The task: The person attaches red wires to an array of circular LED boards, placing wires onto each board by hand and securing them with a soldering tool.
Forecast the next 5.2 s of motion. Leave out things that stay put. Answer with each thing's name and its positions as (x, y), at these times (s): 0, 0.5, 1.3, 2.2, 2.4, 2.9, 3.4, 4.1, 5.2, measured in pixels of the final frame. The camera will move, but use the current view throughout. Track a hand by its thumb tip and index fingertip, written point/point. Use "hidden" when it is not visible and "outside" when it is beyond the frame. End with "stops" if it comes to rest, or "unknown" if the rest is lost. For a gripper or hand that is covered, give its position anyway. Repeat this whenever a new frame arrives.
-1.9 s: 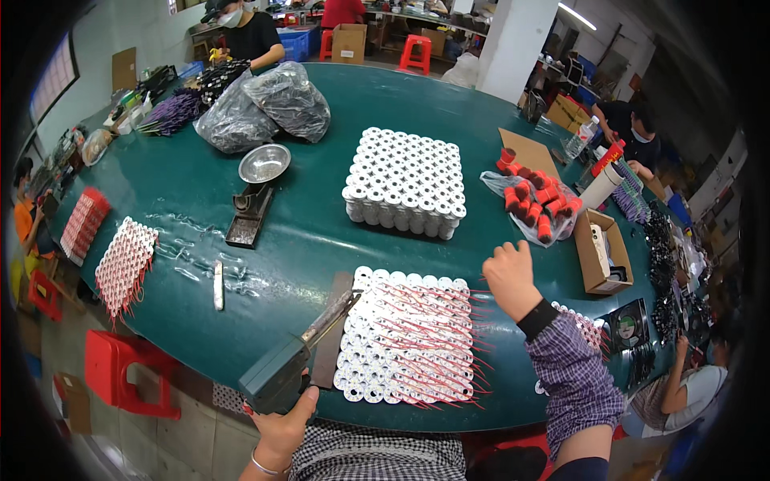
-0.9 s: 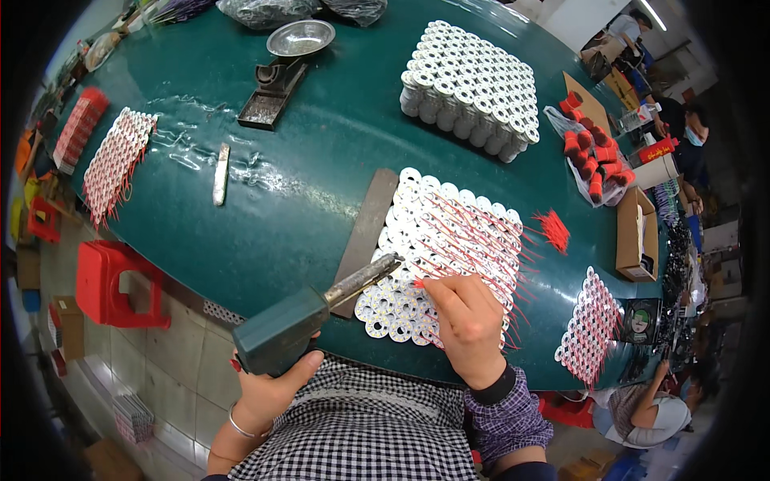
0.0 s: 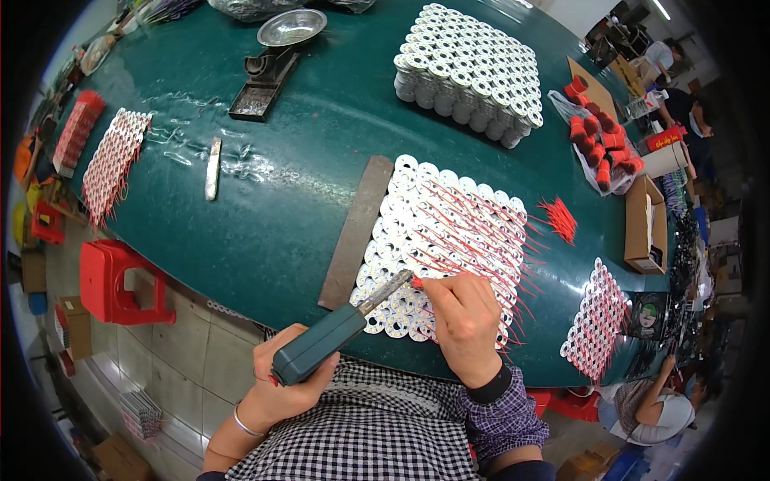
green soldering gun: (333, 331) (318, 334) (318, 337) (307, 338) (297, 340) (301, 345) (321, 351) (325, 350) (309, 357)
small bunch of red wires: (420, 283) (418, 282) (409, 287) (408, 285) (408, 285) (416, 302) (412, 304) (411, 304) (403, 311)
left hand: (335, 356)/(330, 343) (325, 358)/(322, 344) (322, 365)/(318, 349) (315, 363)/(307, 350) (309, 367)/(302, 347) (311, 371)/(305, 352) (322, 379)/(316, 361) (322, 376)/(318, 363) (315, 385)/(309, 365)
right hand: (436, 298)/(430, 282) (437, 297)/(431, 281) (427, 304)/(418, 286) (422, 300)/(418, 283) (424, 301)/(418, 283) (426, 316)/(424, 302) (422, 317)/(419, 302) (426, 316)/(420, 304) (421, 324)/(412, 310)

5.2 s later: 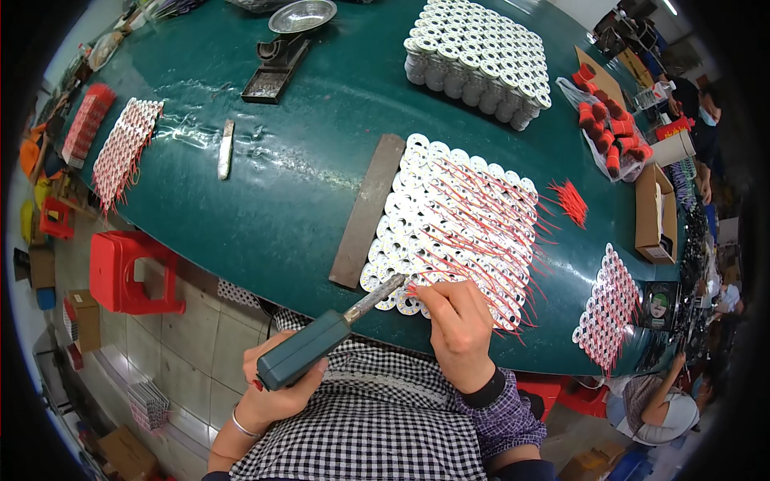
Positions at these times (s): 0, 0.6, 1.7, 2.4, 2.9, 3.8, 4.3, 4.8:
green soldering gun: (318, 337) (322, 340) (328, 353) (305, 357) (313, 356) (301, 359) (297, 352) (310, 349)
small bunch of red wires: (414, 290) (413, 289) (418, 304) (419, 301) (411, 308) (408, 308) (398, 300) (399, 298)
left hand: (323, 365)/(318, 345) (324, 366)/(317, 351) (330, 378)/(323, 363) (318, 384)/(311, 364) (319, 385)/(313, 365) (311, 387)/(305, 367) (306, 381)/(298, 361) (313, 378)/(304, 359)
right hand: (432, 304)/(424, 288) (433, 303)/(423, 287) (433, 320)/(428, 303) (432, 316)/(429, 302) (424, 323)/(420, 307) (421, 321)/(418, 306) (411, 316)/(404, 299) (413, 314)/(406, 298)

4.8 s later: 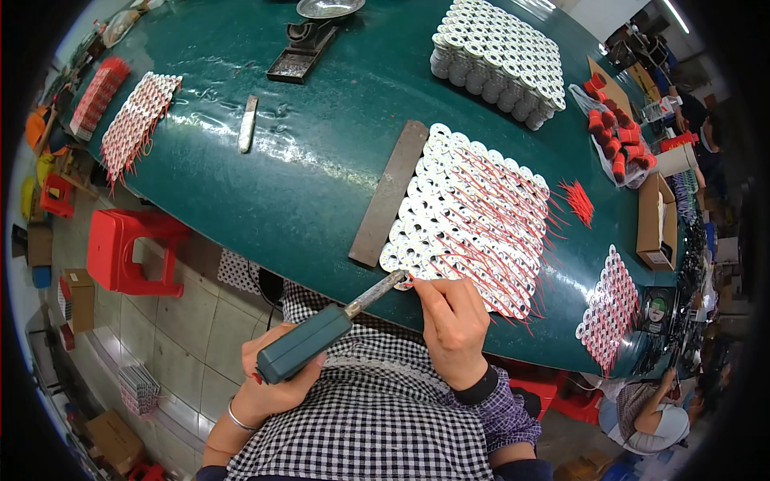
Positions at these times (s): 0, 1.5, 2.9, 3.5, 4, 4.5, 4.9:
green soldering gun: (320, 331) (319, 332) (311, 338) (294, 337) (312, 322) (317, 319) (318, 317)
small bunch of red wires: (414, 281) (412, 282) (404, 286) (409, 284) (411, 264) stops
left hand: (322, 361)/(314, 341) (319, 362)/(313, 343) (315, 364)/(306, 348) (305, 365)/(299, 341) (316, 353)/(310, 331) (319, 347)/(313, 328) (320, 344)/(314, 324)
right hand: (427, 299)/(422, 281) (427, 297)/(424, 279) (417, 299)/(415, 284) (419, 298)/(416, 282) (422, 274)/(419, 266) stops

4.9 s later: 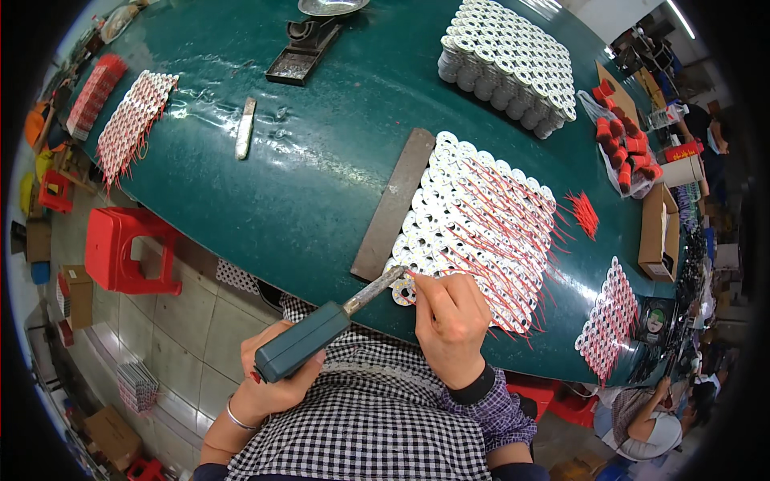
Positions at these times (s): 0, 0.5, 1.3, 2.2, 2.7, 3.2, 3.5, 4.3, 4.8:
green soldering gun: (319, 329) (303, 332) (328, 323) (303, 317) (319, 310) (326, 310) (309, 319) (307, 311) (305, 310)
small bunch of red wires: (414, 274) (428, 289) (426, 273) (454, 298) (420, 252) (421, 251) (422, 250) (446, 273) (448, 270)
left hand: (321, 357)/(315, 337) (312, 362)/(306, 340) (328, 351)/(324, 332) (315, 346)/(310, 323) (323, 339)/(318, 317) (327, 335)/(322, 319) (318, 344)/(314, 326) (318, 340)/(312, 316) (317, 339)/(311, 315)
right hand: (423, 287)/(421, 279) (439, 303)/(437, 291) (433, 285)/(435, 274) (464, 305)/(462, 293) (427, 260)/(429, 255) unknown

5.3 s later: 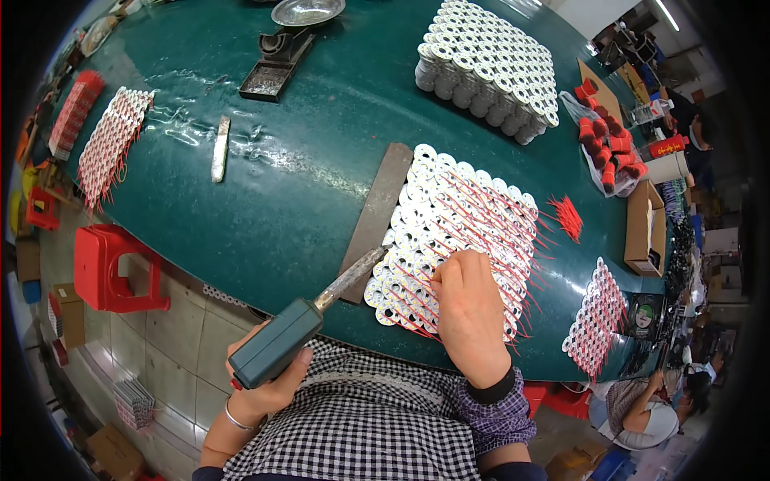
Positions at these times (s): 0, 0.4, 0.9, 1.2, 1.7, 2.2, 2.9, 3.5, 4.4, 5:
green soldering gun: (292, 329) (289, 327) (305, 324) (317, 322) (322, 325) (283, 323) (286, 291) (298, 289) (267, 269) (328, 215)
small bunch of red wires: (432, 281) (457, 282) (410, 265) (410, 263) (410, 264) hidden hidden hidden hidden hidden
small bunch of red wires: hidden hidden hidden hidden hidden hidden (558, 214) (568, 213) (551, 203) (434, 180)
left hand: (305, 355)/(297, 332) (304, 353)/(295, 328) (314, 351)/(309, 332) (321, 349)/(315, 333) (324, 349)/(319, 334) (306, 355)/(298, 331) (311, 321)/(291, 285) (316, 319)/(303, 288) (295, 301)/(278, 265) (333, 253)/(327, 228)
right hand: (444, 286)/(444, 275) (466, 294)/(469, 287) (416, 270)/(422, 270) (417, 270)/(423, 270) (416, 272)/(422, 272) (424, 264)/(428, 265) (565, 211)/(567, 208) (576, 209)/(578, 207) (558, 194)/(556, 193) (446, 192)/(443, 178)

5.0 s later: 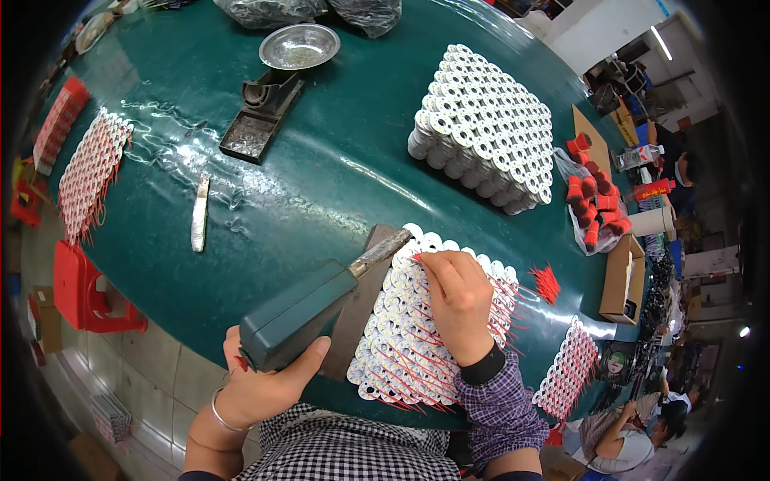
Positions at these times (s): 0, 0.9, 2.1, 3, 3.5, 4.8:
green soldering gun: (313, 304) (341, 304) (328, 310) (302, 316) (316, 320) (332, 325)
small bunch of red wires: (419, 257) (415, 257) (405, 263) (438, 283) (409, 279) (409, 279)
left hand: (319, 342)/(313, 318) (339, 333)/(330, 323) (328, 339)/(320, 326) (313, 345)/(307, 327) (323, 351)/(317, 332) (327, 354)/(321, 343)
right hand: (430, 268)/(428, 257) (427, 274)/(426, 256) (416, 276)/(415, 260) (450, 298)/(446, 280) (423, 298)/(420, 278) (426, 299)/(420, 280)

